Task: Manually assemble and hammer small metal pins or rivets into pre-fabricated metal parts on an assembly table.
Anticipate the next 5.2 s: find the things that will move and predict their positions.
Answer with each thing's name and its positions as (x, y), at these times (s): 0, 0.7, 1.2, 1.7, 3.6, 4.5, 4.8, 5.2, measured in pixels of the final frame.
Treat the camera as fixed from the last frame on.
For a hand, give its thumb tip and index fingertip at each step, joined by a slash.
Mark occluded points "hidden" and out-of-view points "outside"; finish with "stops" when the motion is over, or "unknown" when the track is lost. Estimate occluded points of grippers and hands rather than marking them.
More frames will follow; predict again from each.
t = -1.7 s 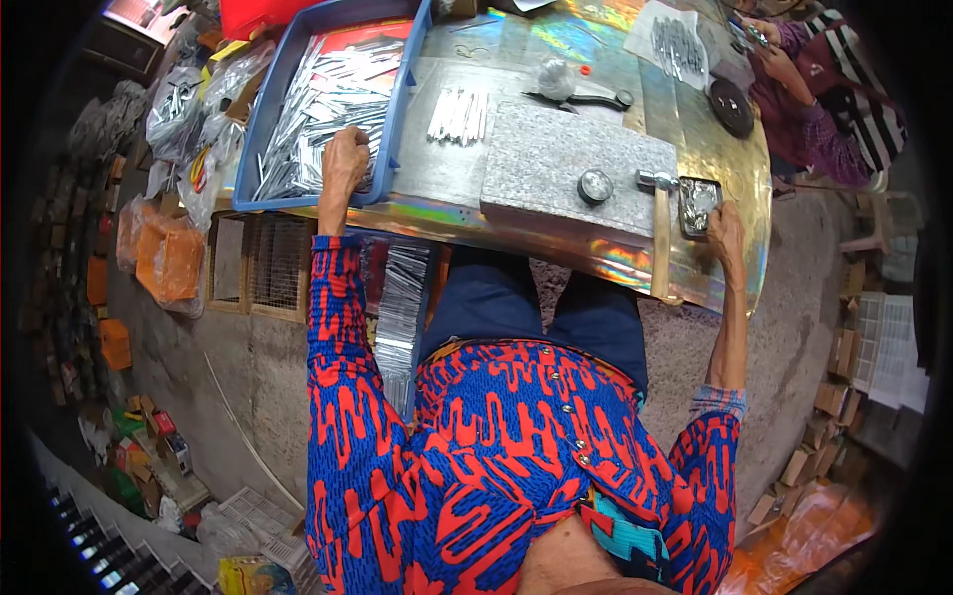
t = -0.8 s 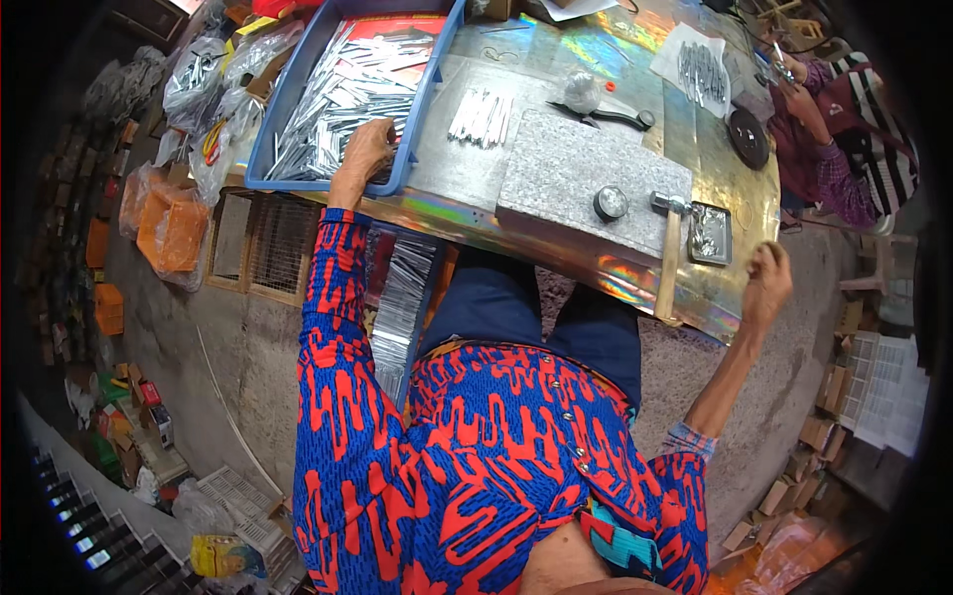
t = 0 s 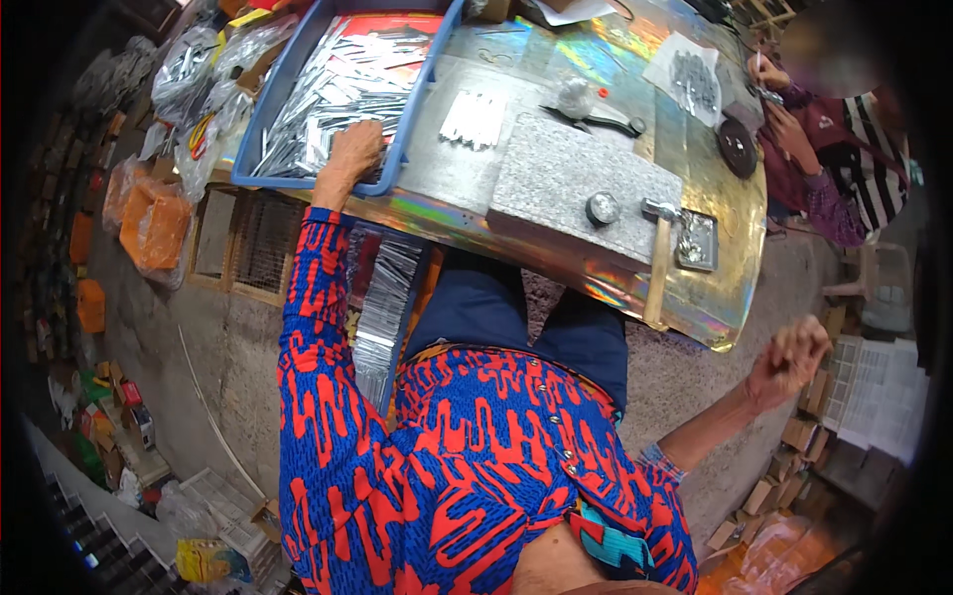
slim metal tweezer body: hidden (376, 91) (600, 217) (618, 225) (621, 202) (601, 197) (599, 200) (595, 193)
small metal clip piece: (816, 330) (636, 252) hidden hidden (644, 253) (623, 240) (618, 239) (617, 235)
left hand: (375, 142)/(373, 138) (373, 92)/(383, 89) (616, 183)/(614, 202) (634, 199)/(641, 202) (638, 222)/(630, 213) (607, 195)/(606, 197) (604, 194)/(602, 197) (613, 204)/(606, 200)
right hand: (787, 319)/(795, 316) (634, 253)/(631, 248) (590, 253)/(582, 246) (593, 265)/(583, 255) (655, 258)/(649, 245) (639, 237)/(634, 225) (632, 232)/(633, 225) (625, 238)/(630, 227)

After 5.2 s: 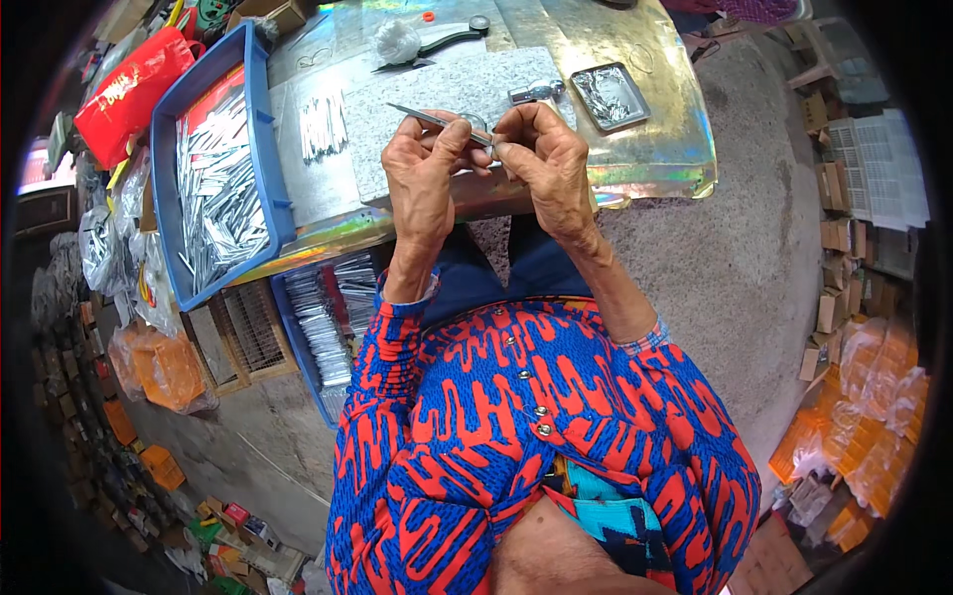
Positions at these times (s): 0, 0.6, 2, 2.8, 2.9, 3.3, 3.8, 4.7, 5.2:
wooden-handled hammer: (549, 103) (549, 103) (549, 103) (549, 103) (549, 103) (549, 103) (549, 103) (549, 103) (557, 134)
slim metal tweezer body: (442, 123) (445, 133) (427, 90) (425, 86) (424, 85) (429, 84) (466, 102) (476, 128) (476, 126)
left hand: (466, 123)/(461, 122) (466, 131)/(465, 129) (444, 94)/(446, 96) unknown
right hand: (504, 147)/(503, 131) (506, 155)/(501, 139) (588, 153)/(577, 142) (639, 139)/(629, 122) (602, 150)/(592, 137) (561, 147)/(549, 136) (509, 84)/(494, 78) (492, 150)/(506, 131) (579, 157)/(575, 176)

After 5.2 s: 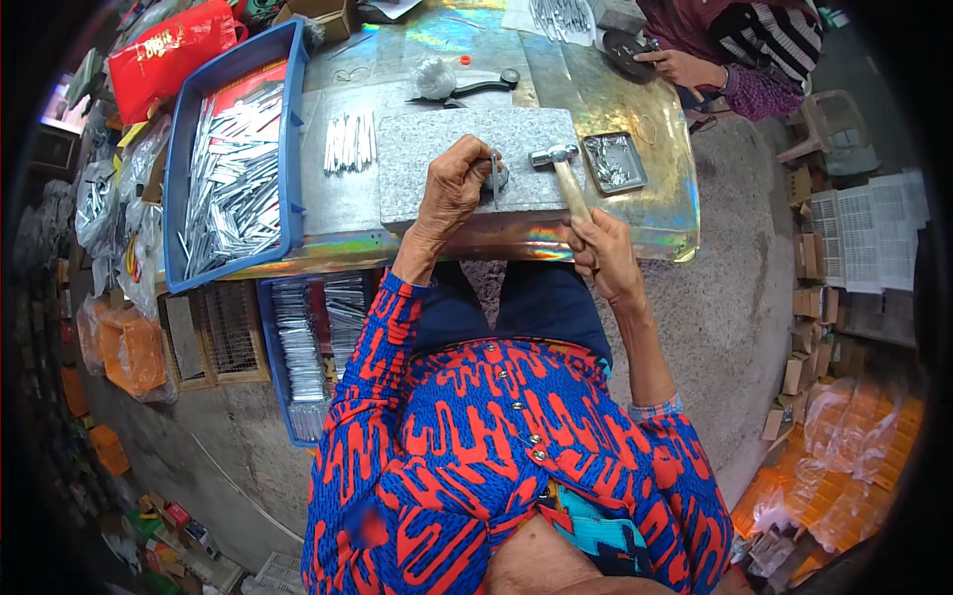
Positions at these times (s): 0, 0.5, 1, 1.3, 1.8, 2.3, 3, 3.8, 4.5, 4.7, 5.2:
wooden-handled hammer: (570, 190) (556, 169) (557, 189) (556, 193) hidden hidden (560, 200) stops
slim metal tweezer body: (494, 173) (497, 170) (491, 167) (457, 150) (501, 152) (524, 182) (345, 143) (331, 149) hidden hidden hidden
left hand: (492, 162)/(491, 163) (491, 157)/(489, 161) (490, 157)/(490, 155) (473, 137)/(474, 147) (501, 164)/(500, 174) (522, 211)/(512, 221) (340, 151)/(335, 151) (250, 186)/(255, 174) (263, 178)/(261, 173) (259, 184)/(256, 180) (267, 181)/(261, 175)
right hand: (582, 213)/(576, 230) (573, 211)/(580, 197) (569, 205)/(566, 226) (570, 212)/(578, 230) (500, 162)/(497, 140) (551, 135)/(520, 157) (566, 168)/(550, 159) (582, 168)/(571, 159) (603, 173)/(594, 165) (601, 176)/(591, 169) (619, 189)/(622, 185)

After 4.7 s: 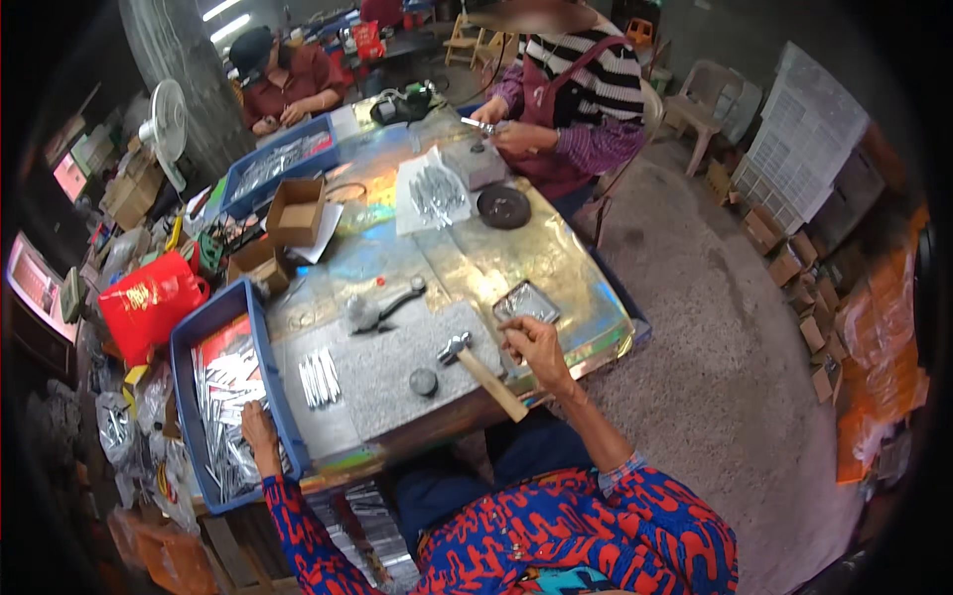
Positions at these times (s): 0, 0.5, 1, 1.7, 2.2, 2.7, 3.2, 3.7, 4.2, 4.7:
slim metal tweezer body: hidden hidden hidden (239, 408) (295, 367) (387, 342) (403, 349) (405, 346) (426, 365) (413, 371)
small metal clip piece: hidden hidden hidden hidden hidden (474, 305) (431, 352) (434, 348) (441, 356) (449, 368)
left hand: (264, 412)/(260, 409) (270, 409)/(263, 404) (272, 418)/(268, 419) (244, 403)/(248, 404) (293, 360)/(298, 354) (379, 342)/(390, 337) (400, 348)/(408, 346) (416, 360)/(426, 364) (417, 375)/(420, 375) (400, 369)/(403, 367)
right hand: (512, 332)/(504, 330) (544, 326)/(544, 322) (536, 326)/(534, 319) (536, 309)/(538, 310) (544, 305)/(543, 308) (475, 307)/(472, 309) (437, 349)/(426, 341) (439, 350)/(426, 334) (447, 356)/(435, 350) (452, 365)/(444, 356)

